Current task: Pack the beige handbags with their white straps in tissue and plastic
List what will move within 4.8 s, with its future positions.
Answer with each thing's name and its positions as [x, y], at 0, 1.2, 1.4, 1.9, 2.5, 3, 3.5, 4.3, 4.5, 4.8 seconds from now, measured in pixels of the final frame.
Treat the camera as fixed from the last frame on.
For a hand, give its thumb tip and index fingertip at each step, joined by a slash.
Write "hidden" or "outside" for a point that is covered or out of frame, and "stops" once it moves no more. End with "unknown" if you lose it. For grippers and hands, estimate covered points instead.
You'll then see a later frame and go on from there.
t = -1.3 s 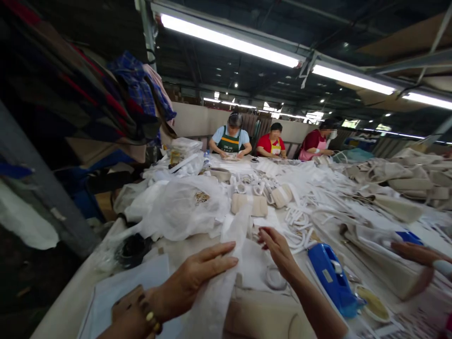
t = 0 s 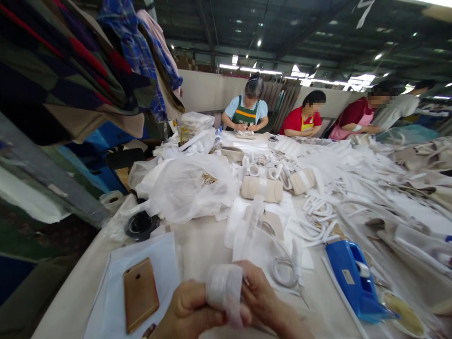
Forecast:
strap wrapped in white tissue: [225, 290] [251, 264] [245, 275] [229, 263] [226, 272] [233, 267] [225, 270] [228, 249] stops
left hand: [235, 294]/[246, 292] [241, 283]/[248, 281] [223, 259]/[229, 261] [229, 273]/[225, 272] [218, 286]/[222, 281] [226, 284]/[225, 281] [226, 278]/[230, 272] [230, 248]/[231, 246] [232, 250]/[233, 247] [235, 252]/[234, 251]
right hand: [232, 280]/[226, 284] [252, 269]/[254, 279] [249, 279]/[250, 281] [243, 269]/[231, 268] [235, 271]/[223, 268] [232, 264]/[223, 253] [234, 261]/[221, 247] [243, 249]/[242, 242] [241, 252]/[235, 247] [240, 249]/[235, 249]

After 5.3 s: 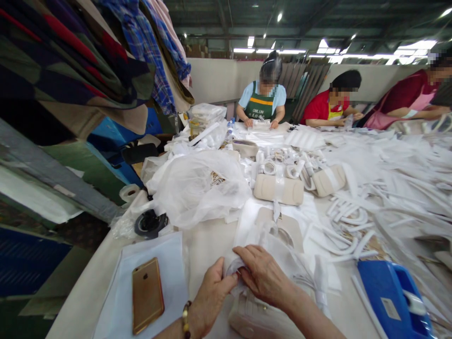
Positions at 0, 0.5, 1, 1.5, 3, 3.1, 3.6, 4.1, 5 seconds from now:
beige handbag in translucent wrap: [272, 299] [272, 299] [272, 299] [276, 299] [277, 287] [277, 287] [277, 288] [275, 293] [282, 295]
strap wrapped in white tissue: [234, 269] [229, 285] [235, 287] [241, 271] [261, 245] [262, 244] [264, 245] [269, 254] [277, 268]
left hand: [240, 276]/[238, 273] [236, 299]/[232, 293] [239, 297]/[240, 294] [242, 278]/[242, 279] [261, 246]/[258, 244] [259, 242]/[258, 241] [264, 245]/[260, 241] [273, 266]/[268, 255] [263, 287]/[252, 281]
right hand: [247, 270]/[233, 253] [242, 288]/[230, 287] [251, 282]/[239, 281] [250, 269]/[242, 269] [268, 242]/[259, 242] [269, 240]/[259, 234] [271, 243]/[262, 233] [269, 248]/[276, 261] [269, 274]/[276, 281]

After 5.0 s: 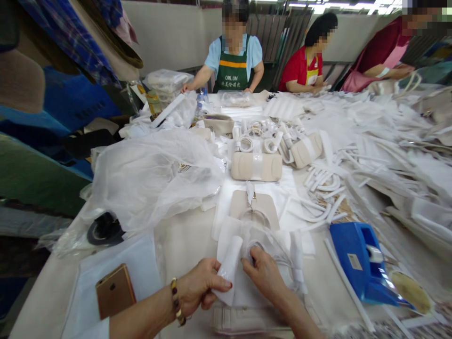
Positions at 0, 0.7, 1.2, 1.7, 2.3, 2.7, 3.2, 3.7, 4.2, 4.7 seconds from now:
strap wrapped in white tissue: [254, 252] [252, 258] [249, 257] [250, 259] [249, 261] [247, 262] stops
left hand: [235, 285]/[226, 275] [228, 280]/[229, 275] [228, 276]/[226, 276] [230, 282]/[222, 274] [226, 284]/[230, 277] [227, 278]/[233, 272] [221, 284]/[229, 276] [230, 293]/[238, 270] [235, 288]/[232, 272] [231, 287]/[231, 271]
right hand: [247, 260]/[253, 266] [238, 266]/[240, 270] [234, 265]/[237, 268] [239, 271]/[237, 271] [235, 277]/[237, 276] [234, 279]/[234, 277] [232, 281]/[232, 278] stops

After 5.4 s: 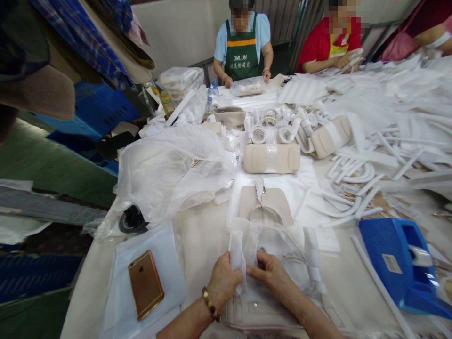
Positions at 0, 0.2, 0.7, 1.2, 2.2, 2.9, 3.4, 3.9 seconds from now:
left hand: [239, 276]/[242, 262] [239, 276]/[242, 261] [236, 281]/[246, 263] [239, 279]/[242, 264] [246, 270]/[247, 262] [244, 268]/[241, 256] [246, 270]/[245, 258] [251, 272]/[246, 270]
right hand: [245, 270]/[247, 270] [246, 271]/[246, 269] [244, 268]/[247, 269] [248, 275]/[249, 277] [253, 282]/[248, 282] [251, 281]/[246, 281] [248, 277]/[241, 283] [242, 280]/[242, 277]

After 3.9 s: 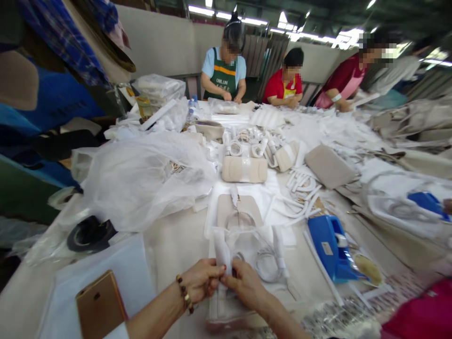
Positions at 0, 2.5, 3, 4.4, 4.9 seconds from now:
beige handbag in translucent wrap: [247, 271] [257, 264] [256, 276] stops
small flat metal tool: hidden [325, 242] [218, 265] hidden hidden
left hand: [233, 268]/[228, 269] [239, 262]/[236, 271] [233, 271]/[235, 275] [237, 276]/[226, 265] [236, 274]/[228, 281]
right hand: [224, 280]/[223, 277] [332, 248]/[327, 256] [230, 269]/[232, 277] [227, 277]/[229, 282] [240, 285]/[235, 290]

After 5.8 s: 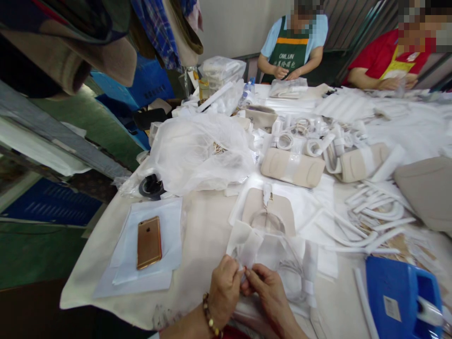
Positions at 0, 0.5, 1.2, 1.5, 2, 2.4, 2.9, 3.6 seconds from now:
beige handbag in translucent wrap: [268, 282] [269, 285] [268, 283] [269, 281] [269, 280] [269, 277] [269, 277] [269, 273]
left hand: [238, 267]/[239, 280] [235, 290]/[243, 265] [242, 273]/[237, 267] [249, 274]/[248, 274] [246, 271]/[244, 275] [244, 269]/[242, 274] [238, 269]/[243, 272] [239, 266]/[236, 270]
right hand: [244, 268]/[245, 280] [247, 277]/[247, 283] [248, 269]/[250, 283] [248, 269]/[252, 285] [249, 269]/[251, 285] [250, 266]/[252, 284] [250, 271]/[251, 279] [245, 263]/[251, 277]

